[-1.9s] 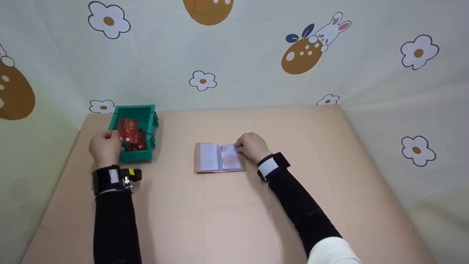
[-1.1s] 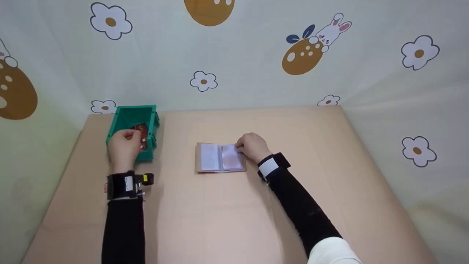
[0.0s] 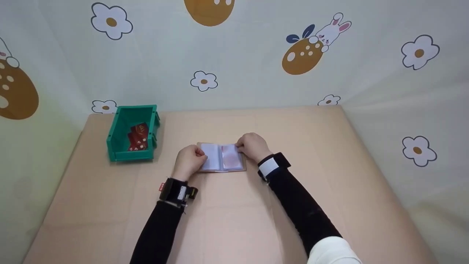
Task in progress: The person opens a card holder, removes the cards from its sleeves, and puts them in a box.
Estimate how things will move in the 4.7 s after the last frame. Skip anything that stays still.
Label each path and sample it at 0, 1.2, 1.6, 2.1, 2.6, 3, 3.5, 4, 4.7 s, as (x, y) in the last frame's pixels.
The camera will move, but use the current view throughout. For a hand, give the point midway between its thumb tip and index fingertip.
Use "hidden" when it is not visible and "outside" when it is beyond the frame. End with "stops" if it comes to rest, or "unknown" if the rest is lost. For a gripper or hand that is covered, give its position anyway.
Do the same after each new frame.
right hand: (233, 150) (234, 148) (234, 145) (234, 148) (233, 149) (230, 151) (223, 155) (220, 158) (214, 152)

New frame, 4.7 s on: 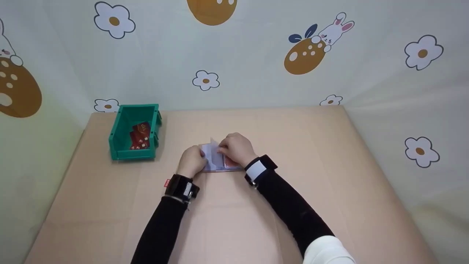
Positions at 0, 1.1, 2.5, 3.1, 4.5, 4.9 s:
left hand: (200, 162) (204, 159) (203, 161) (204, 161) (217, 161) (219, 160)
right hand: (215, 151) (217, 154) (235, 148) stops

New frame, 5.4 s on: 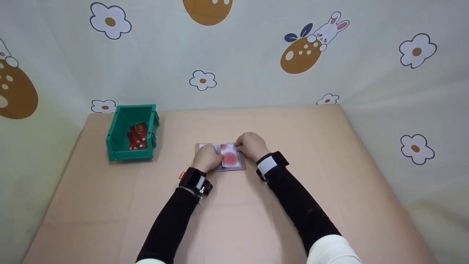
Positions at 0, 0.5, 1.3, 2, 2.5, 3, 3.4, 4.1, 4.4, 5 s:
white card with red circle: (229, 155) (225, 155) (216, 155) (217, 152) (220, 147) (216, 143) (201, 139) (138, 123) (132, 128) (135, 142)
left hand: (217, 160) (212, 159) (204, 159) (202, 158) (207, 152) (204, 148) (189, 143) (122, 127) (116, 132) (120, 133)

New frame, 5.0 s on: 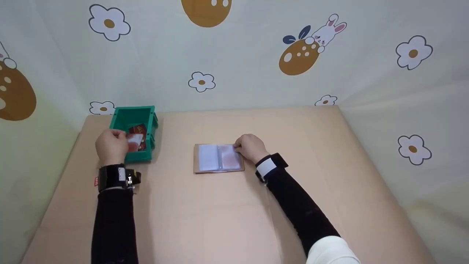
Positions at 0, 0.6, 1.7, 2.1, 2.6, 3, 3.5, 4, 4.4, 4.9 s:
left hand: (119, 135) (135, 135) (196, 155) (200, 158) stops

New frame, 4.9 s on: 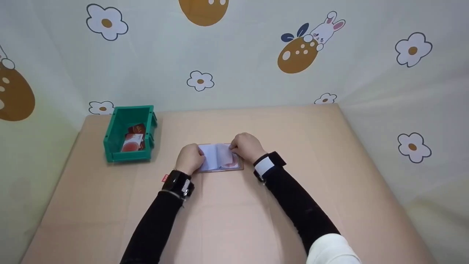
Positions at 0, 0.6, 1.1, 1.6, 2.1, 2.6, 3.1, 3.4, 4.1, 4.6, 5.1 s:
left hand: (199, 160) (198, 161) (197, 161) (196, 158) (197, 151) (197, 159) stops
right hand: (228, 151) (220, 151) (222, 151) (213, 153) (213, 153) (213, 153) (217, 151) (230, 145) (233, 146) stops

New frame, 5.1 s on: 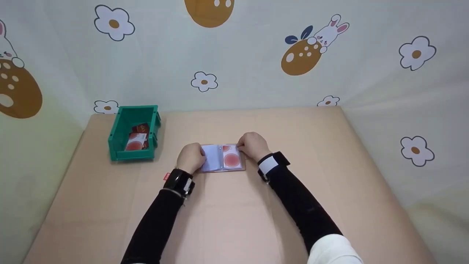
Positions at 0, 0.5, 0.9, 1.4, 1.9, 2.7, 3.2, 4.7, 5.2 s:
white card with red circle: (231, 156) (231, 156) (231, 156) (232, 156) (228, 156) (218, 155) (218, 154) (170, 130) (143, 128)
left hand: (201, 159) (219, 159) (219, 161) (220, 161) (216, 161) (205, 161) (204, 160) (159, 138) (130, 135)

